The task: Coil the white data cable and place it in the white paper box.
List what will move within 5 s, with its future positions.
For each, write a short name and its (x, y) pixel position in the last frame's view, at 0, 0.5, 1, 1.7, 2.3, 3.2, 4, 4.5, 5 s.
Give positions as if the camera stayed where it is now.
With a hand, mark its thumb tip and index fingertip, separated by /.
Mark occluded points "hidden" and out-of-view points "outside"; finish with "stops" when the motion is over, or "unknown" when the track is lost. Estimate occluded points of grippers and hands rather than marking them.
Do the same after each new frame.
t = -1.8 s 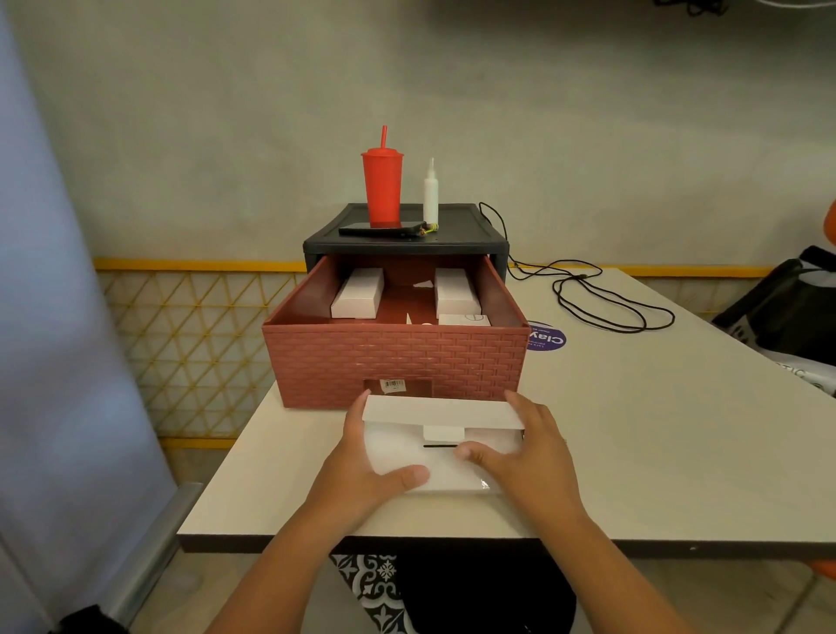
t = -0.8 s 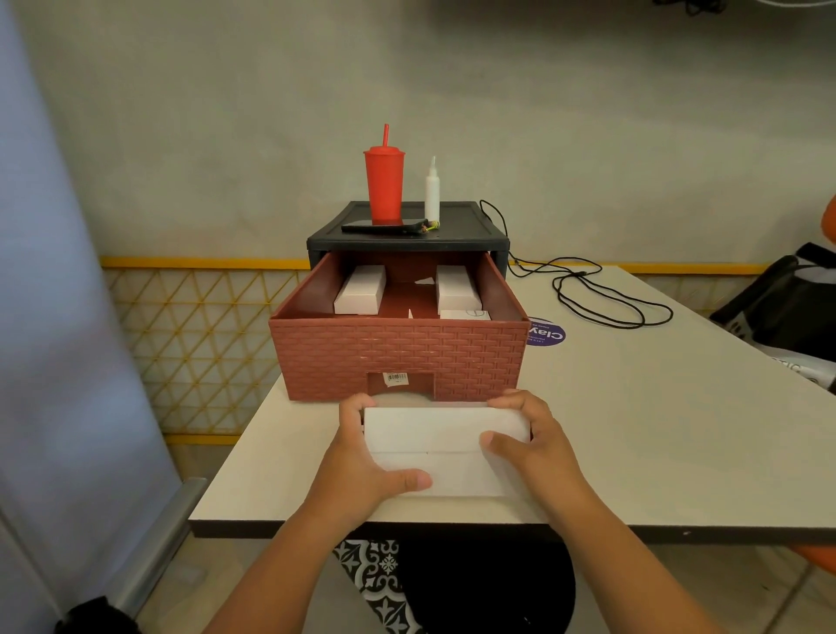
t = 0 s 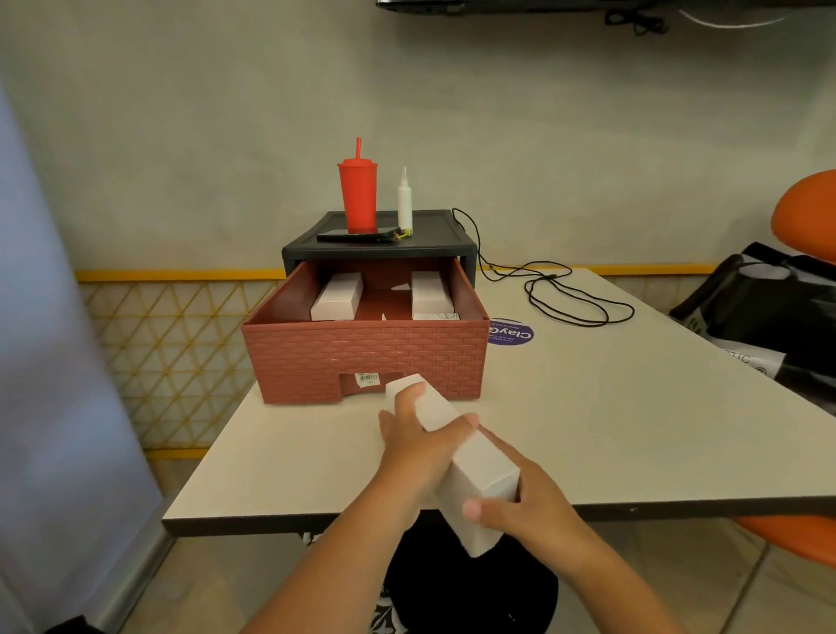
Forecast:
white paper box: (457, 464) (435, 467) (396, 453) (363, 406) (305, 241) (290, 313) (299, 310) (313, 323) (326, 336)
left hand: (478, 413)/(428, 381) (472, 450)/(465, 394) (415, 458)/(416, 398) (362, 421)/(334, 391) (269, 234)/(264, 224) (266, 308)/(275, 294) (269, 309)/(280, 294) (268, 309)/(278, 294) (272, 315)/(277, 296)
right hand: (456, 506)/(447, 429) (451, 453)/(470, 372) (428, 462)/(422, 397) (404, 434)/(406, 393) (317, 236)/(321, 239) (313, 357)/(322, 360) (318, 353)/(336, 340) (325, 321)/(339, 317) (339, 308)/(353, 304)

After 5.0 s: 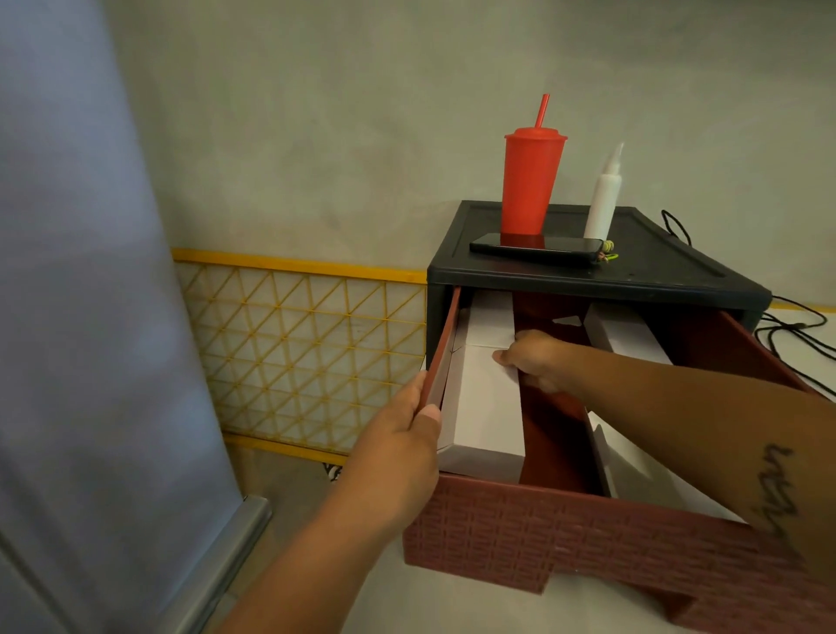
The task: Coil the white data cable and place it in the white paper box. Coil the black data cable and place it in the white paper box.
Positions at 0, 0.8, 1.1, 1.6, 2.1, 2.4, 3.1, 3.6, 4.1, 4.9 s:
white paper box: (483, 410) (481, 404) (606, 316) stops
reddish-brown plastic drawer: (614, 494) (614, 494) (614, 494) (652, 467) (591, 385) (577, 357) (576, 349) stops
black data cable: (790, 333) (790, 333) (790, 333) (790, 333) (790, 333) (790, 333) (818, 384) outside (752, 424) (803, 436)
left hand: (427, 399)/(431, 355) (427, 393)/(439, 355) (476, 381)/(458, 357) (640, 481)/(596, 492) (572, 371)/(556, 379) (565, 330)/(549, 335) (663, 521)/(659, 451) outside/(777, 576) (621, 564)/(683, 589) outside
right hand: (491, 355)/(505, 346) (476, 451)/(492, 371) (602, 358)/(600, 321) outside outside outside outside outside outside outside

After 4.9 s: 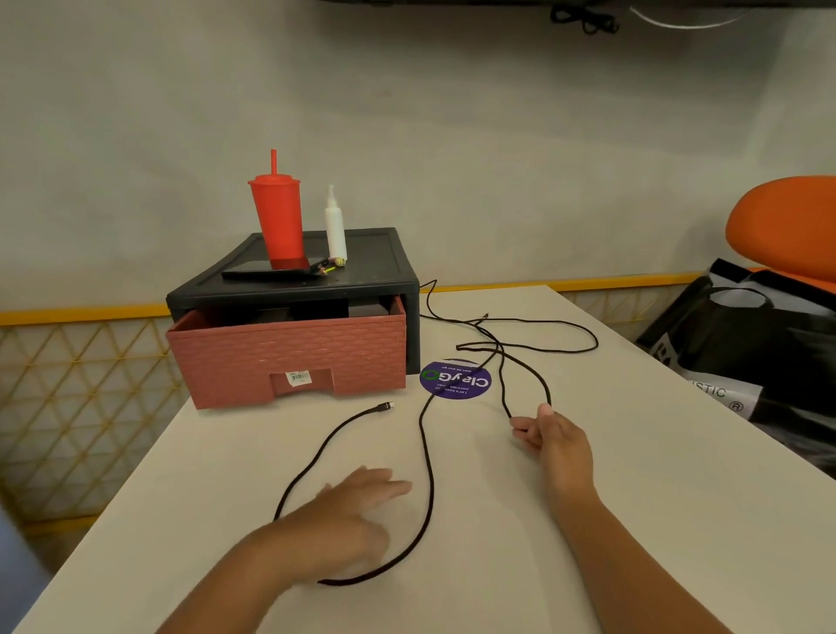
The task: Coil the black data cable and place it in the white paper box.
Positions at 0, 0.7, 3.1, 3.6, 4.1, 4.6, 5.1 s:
black data cable: (470, 373) (468, 366) (489, 354) (502, 355) (510, 357) (516, 375) (504, 290)
left hand: (378, 544)/(420, 476) (324, 463)/(265, 460) (399, 409)/(395, 422) (405, 420)/(407, 426) (357, 361)/(371, 371) (415, 385)/(432, 403) (402, 298)/(410, 314)
right hand: (547, 406)/(528, 438) (654, 408)/(618, 405) outside (653, 313)/(652, 296) (747, 419)/(778, 423) (546, 401)/(560, 409) (677, 249)/(670, 238)

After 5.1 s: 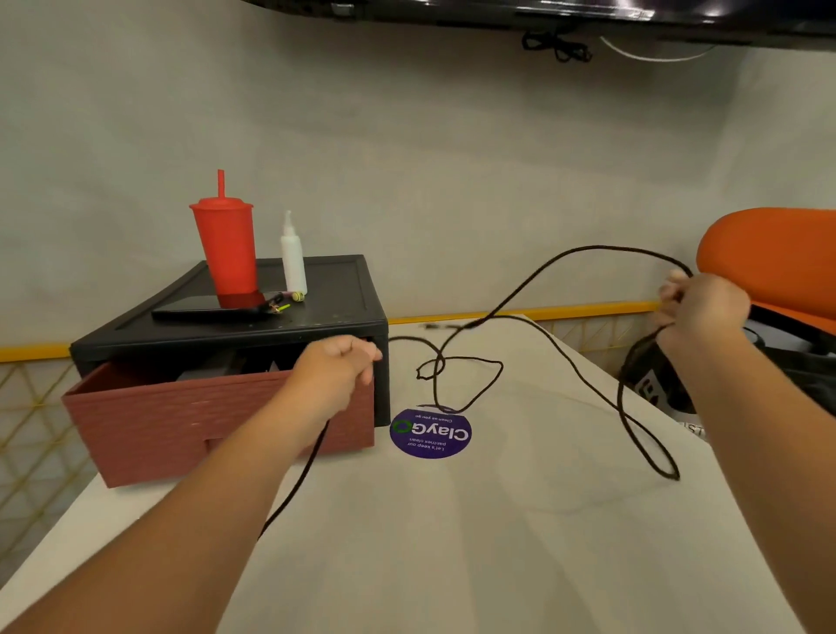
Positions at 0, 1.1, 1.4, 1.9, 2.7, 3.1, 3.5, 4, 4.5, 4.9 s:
black data cable: (483, 327) (443, 382) (426, 382) (438, 401) (457, 402) (468, 402) (471, 418) (447, 390) (448, 383) (439, 391)
left hand: (367, 346)/(376, 367) (349, 166)/(366, 174) (174, 124)/(191, 125) (148, 202)/(166, 198) (182, 233)/(194, 230) (173, 214)/(171, 199) (225, 237)/(238, 227) (336, 294)/(360, 306) (377, 319)/(399, 322) (403, 360)/(427, 372)
right hand: (676, 290)/(670, 278) (390, 462)/(385, 458) (506, 426)/(509, 430) (553, 432)/(549, 423) (730, 259)/(710, 252) (673, 438)/(660, 461) (578, 490)/(578, 455) (506, 433)/(499, 409) (525, 362)/(518, 364) (469, 366)/(460, 365)

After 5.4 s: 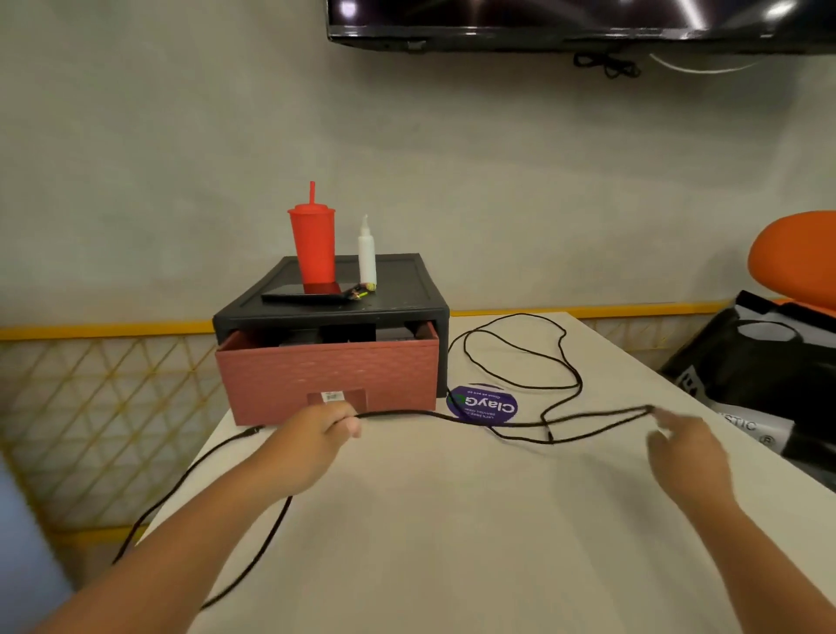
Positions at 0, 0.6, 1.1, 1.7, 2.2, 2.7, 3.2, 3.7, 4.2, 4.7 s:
black data cable: (483, 418) (475, 461) (505, 429) (514, 445) (575, 441) (512, 498) (474, 446) (434, 506) (442, 493) (431, 506)
left hand: (356, 420)/(362, 439) (388, 433)/(390, 458) (356, 468)/(348, 506) (220, 434)/(207, 489) (311, 409)/(336, 451) (318, 340)/(371, 337) (393, 440)/(433, 490) (360, 428)/(379, 494) (368, 427)/(403, 459) (332, 410)/(315, 504)
right hand: (657, 445)/(645, 419) (605, 439)/(546, 404) (678, 426)/(642, 406) (679, 471)/(664, 451) (456, 390)/(460, 332) (348, 530)/(323, 503) (402, 446)/(419, 466) (406, 403)/(397, 466) (420, 392)/(403, 444) (405, 424)/(376, 476)

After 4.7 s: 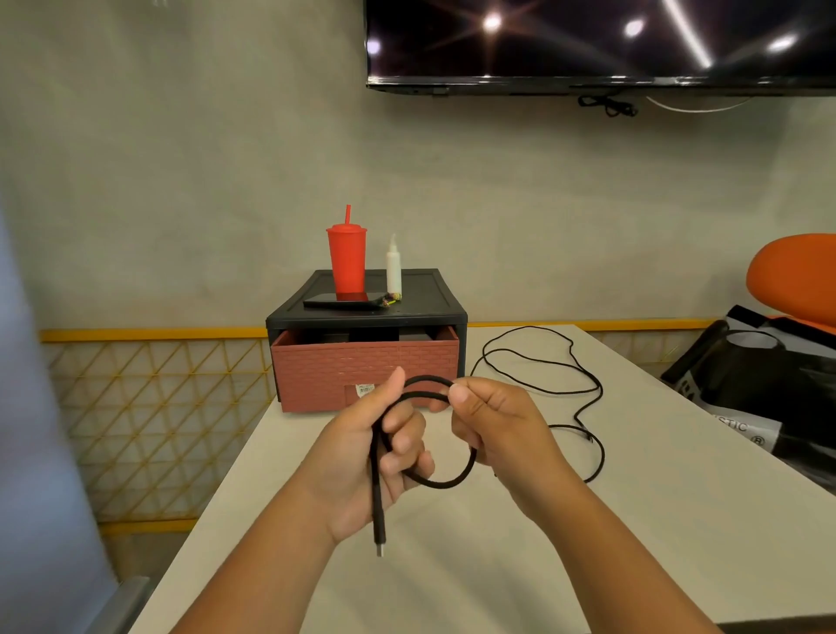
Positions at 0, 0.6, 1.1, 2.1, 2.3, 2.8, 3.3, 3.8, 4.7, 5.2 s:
black data cable: (468, 431) (462, 424) (455, 416) (456, 413) (458, 412) (452, 406) (450, 435) (462, 434) (462, 429) (452, 422)
left hand: (400, 366)/(392, 423) (403, 390)/(412, 404) (386, 372)/(406, 393) (380, 365)/(394, 385) (387, 384)/(414, 411) (374, 356)/(425, 346) (388, 358)/(413, 345) (404, 369)/(414, 420) (401, 368)/(394, 405) (385, 346)/(406, 320)
right hand: (447, 381)/(429, 411) (453, 387)/(442, 422) (451, 371)/(441, 408) (453, 370)/(441, 399) (459, 354)/(442, 380) (459, 384)/(436, 413) (414, 467)/(402, 469) (461, 373)/(441, 394) (463, 395)/(481, 430) (453, 515)/(421, 493)

